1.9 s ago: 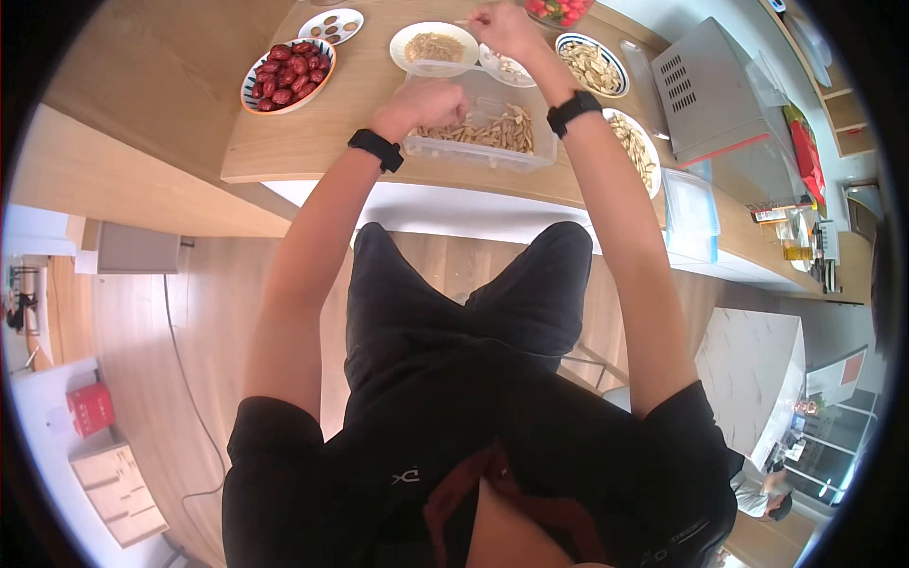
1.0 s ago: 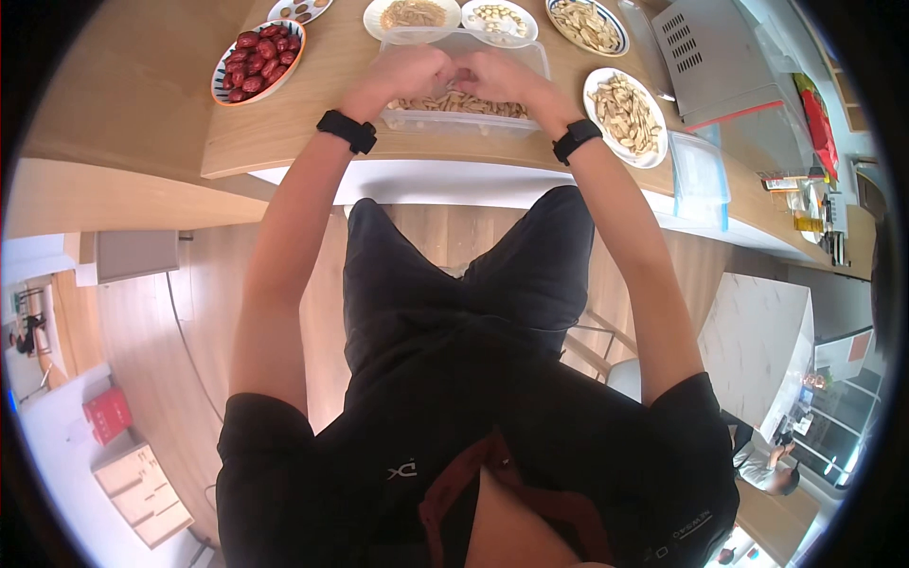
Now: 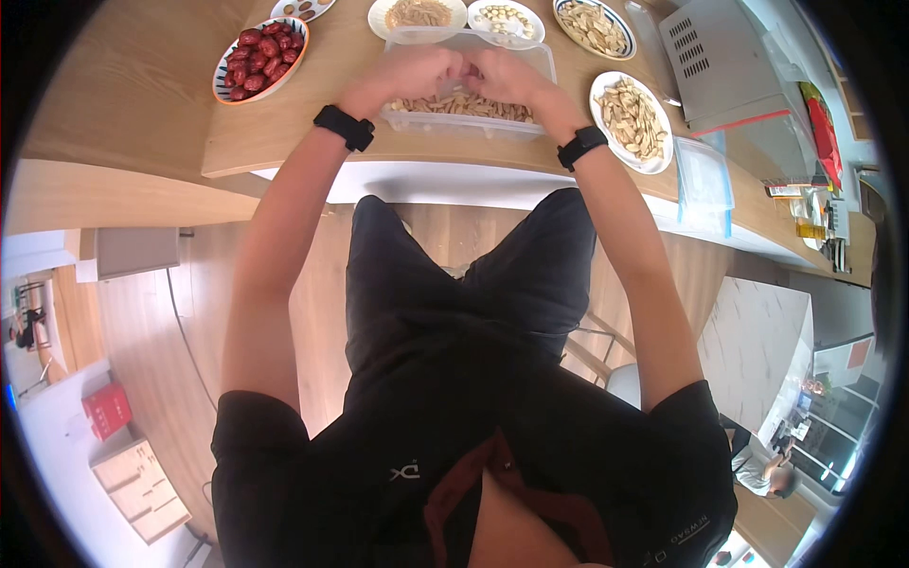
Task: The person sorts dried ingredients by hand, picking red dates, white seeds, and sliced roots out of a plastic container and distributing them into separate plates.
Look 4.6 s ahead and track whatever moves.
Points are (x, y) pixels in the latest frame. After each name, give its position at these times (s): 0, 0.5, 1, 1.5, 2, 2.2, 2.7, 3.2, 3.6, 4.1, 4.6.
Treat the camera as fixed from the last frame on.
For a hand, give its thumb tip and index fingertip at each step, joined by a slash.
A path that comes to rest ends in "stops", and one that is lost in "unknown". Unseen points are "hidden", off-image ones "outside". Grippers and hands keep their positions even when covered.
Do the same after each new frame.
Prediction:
thin tan root piece: hidden hidden hidden (457, 71) (459, 58) (463, 51) outside hidden hidden hidden hidden
left hand: (431, 80)/(442, 77) (426, 89)/(434, 86) (429, 91)/(429, 86) (444, 69)/(442, 64) (449, 63)/(445, 60) (451, 65)/(448, 60) (438, 93)/(441, 88) (438, 94)/(441, 87) (439, 92)/(442, 85) (464, 29)/(466, 34) (454, 23)/(462, 31)
right hand: (467, 81)/(465, 76) (469, 79)/(469, 74) (467, 77)/(465, 70) (466, 72)/(458, 55) (466, 62)/(462, 54) (470, 58)/(468, 53) outside (505, 83)/(498, 78) (503, 124)/(481, 127) (427, 105)/(406, 105) (477, 70)/(447, 60)

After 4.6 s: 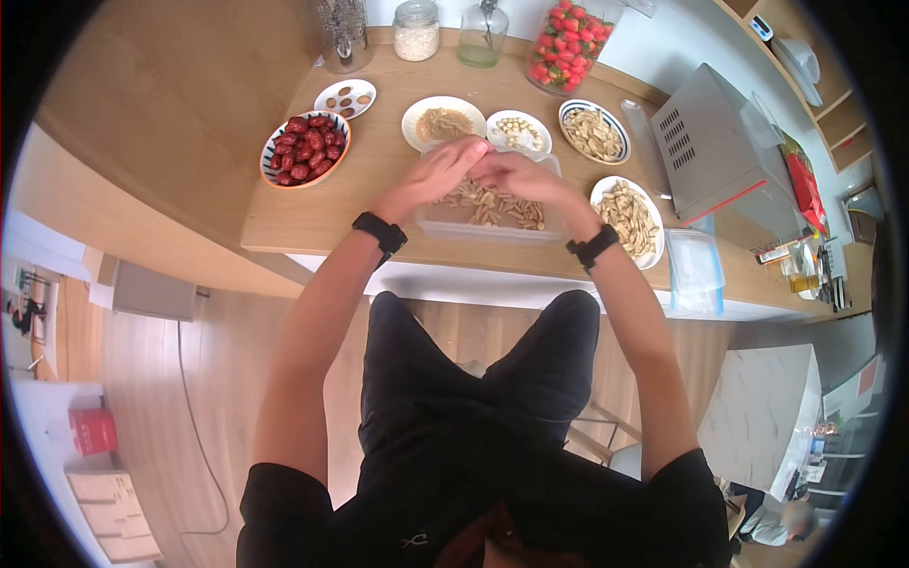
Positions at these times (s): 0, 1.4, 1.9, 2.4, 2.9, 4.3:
pale root slices: hidden hidden hidden (506, 171) (512, 158) (552, 162)
left hand: (479, 146)/(483, 149) (463, 168)/(469, 157) (466, 160)/(469, 154) (462, 158)/(471, 145) (469, 166)/(471, 152) (458, 184)/(466, 177)
right hand: (495, 186)/(470, 175) (527, 171)/(516, 156) (517, 191)/(506, 180) (512, 176)/(510, 172) (518, 166)/(514, 160) (560, 170)/(555, 159)

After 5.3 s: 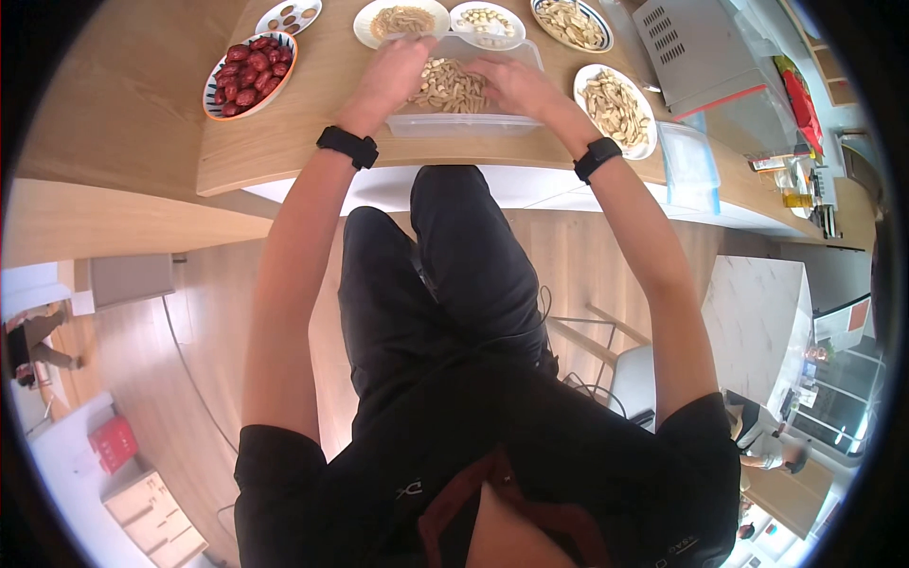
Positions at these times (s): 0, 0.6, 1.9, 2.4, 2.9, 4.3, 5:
left hand: (413, 63)/(434, 40) (397, 82)/(410, 77) (384, 70)/(411, 48) (391, 79)/(412, 71) (393, 84)/(418, 75) (386, 82)/(422, 80) (396, 94)/(415, 85)
right hand: (486, 89)/(464, 67) (463, 97)/(441, 77) (453, 81)/(428, 63) (450, 71)/(432, 59) (449, 75)/(433, 63) (435, 87)/(432, 83) (437, 79)/(436, 76)

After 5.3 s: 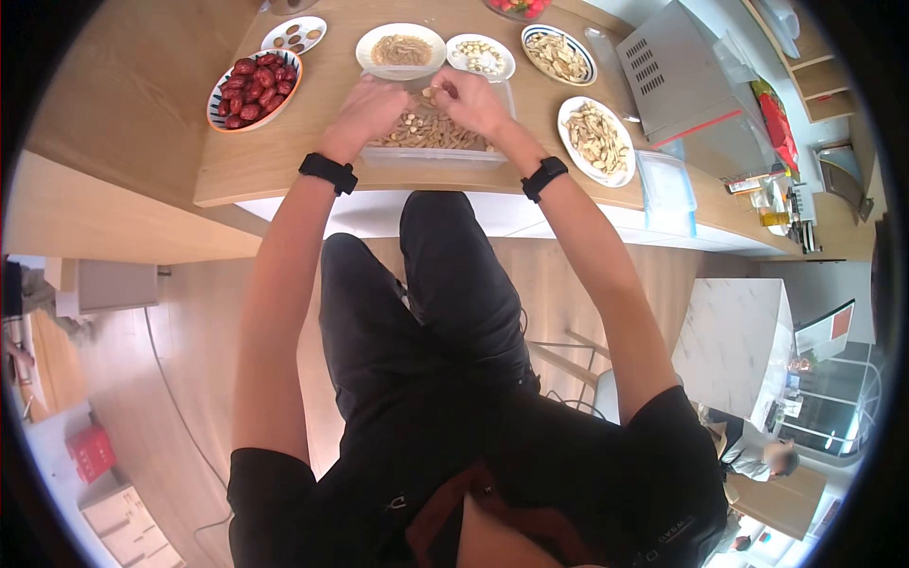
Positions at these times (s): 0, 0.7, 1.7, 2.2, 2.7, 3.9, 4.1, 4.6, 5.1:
left hand: (393, 123)/(410, 111) (395, 117)/(412, 109) (389, 120)/(407, 107) (388, 120)/(405, 109) (387, 115)/(404, 107) (382, 100)/(417, 71) (382, 94)/(416, 65) (375, 89)/(397, 69) (384, 106)/(393, 109)
right hand: (437, 93)/(436, 90) (606, 83)/(606, 86) (583, 85)/(583, 81) (482, 120)/(475, 115) (511, 85)/(504, 81) (465, 101)/(439, 88) (471, 111)/(445, 96) (467, 116)/(449, 100) (465, 112)/(452, 105)

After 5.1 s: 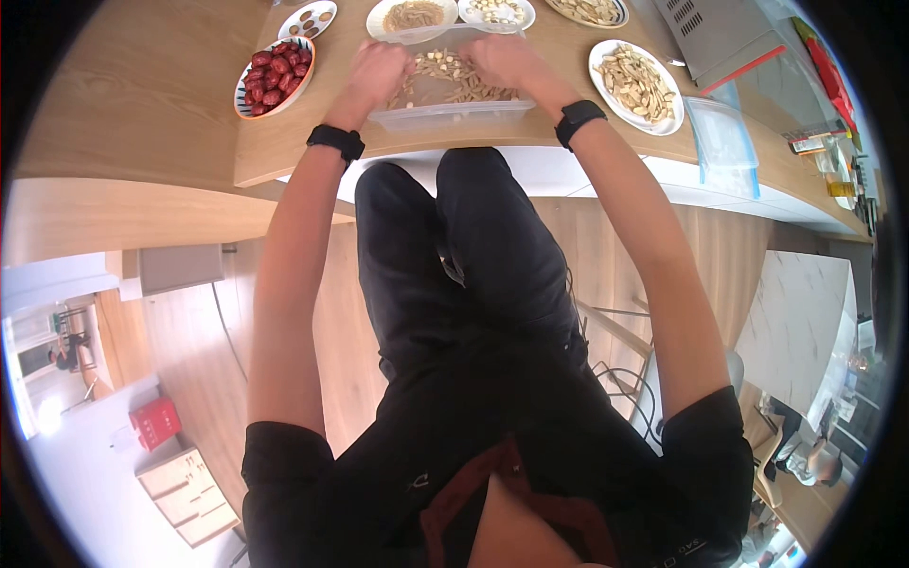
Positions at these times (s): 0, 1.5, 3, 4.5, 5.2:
left hand: (397, 72)/(407, 72) (401, 79)/(405, 80) (406, 73)/(429, 59) (422, 55)/(420, 54) (415, 61)/(420, 62)
right hand: (482, 65)/(469, 60) (481, 52)/(466, 47) (472, 70)/(446, 64) (427, 57)/(428, 49) outside

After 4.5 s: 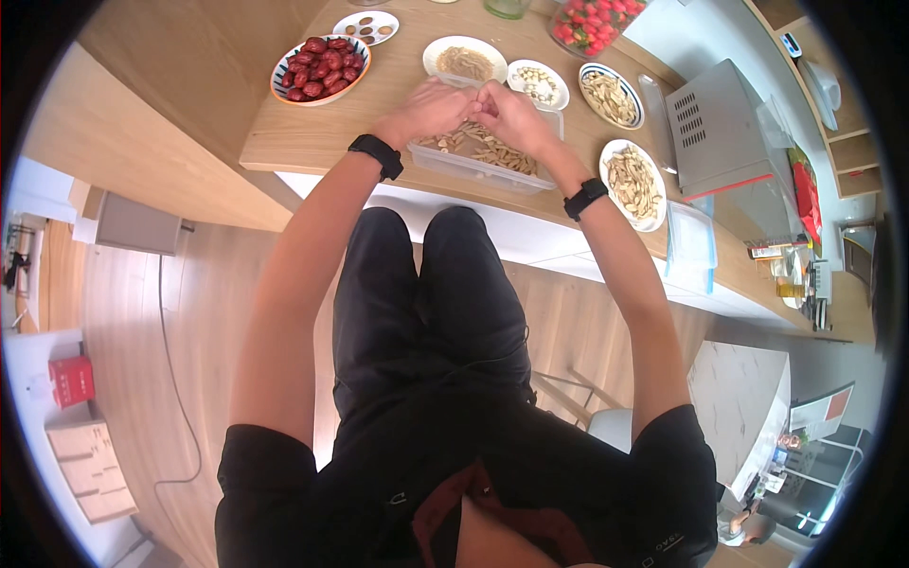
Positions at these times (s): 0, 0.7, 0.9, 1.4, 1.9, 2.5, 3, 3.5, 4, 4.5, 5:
short tan root strip: hidden hidden hidden hidden hidden hidden hidden (490, 125) (494, 100) (456, 44) hidden
left hand: (473, 108)/(470, 106) (465, 110)/(466, 113) (472, 105)/(471, 108) (450, 132)/(455, 125) (461, 133)/(460, 127) (483, 122)/(483, 119) (473, 138)/(474, 134) (483, 119)/(483, 115) (486, 98)/(493, 92) (459, 34)/(459, 34) (467, 108)/(473, 106)
right hand: (479, 111)/(482, 104) (559, 69)/(559, 70) (540, 78)/(537, 74) (515, 135)/(497, 124) (509, 131)/(500, 127) (510, 131)/(500, 129) (505, 145)/(510, 137) (508, 134)/(505, 131) (508, 139)/(501, 131) (505, 146)/(504, 136) (507, 144)/(509, 141)

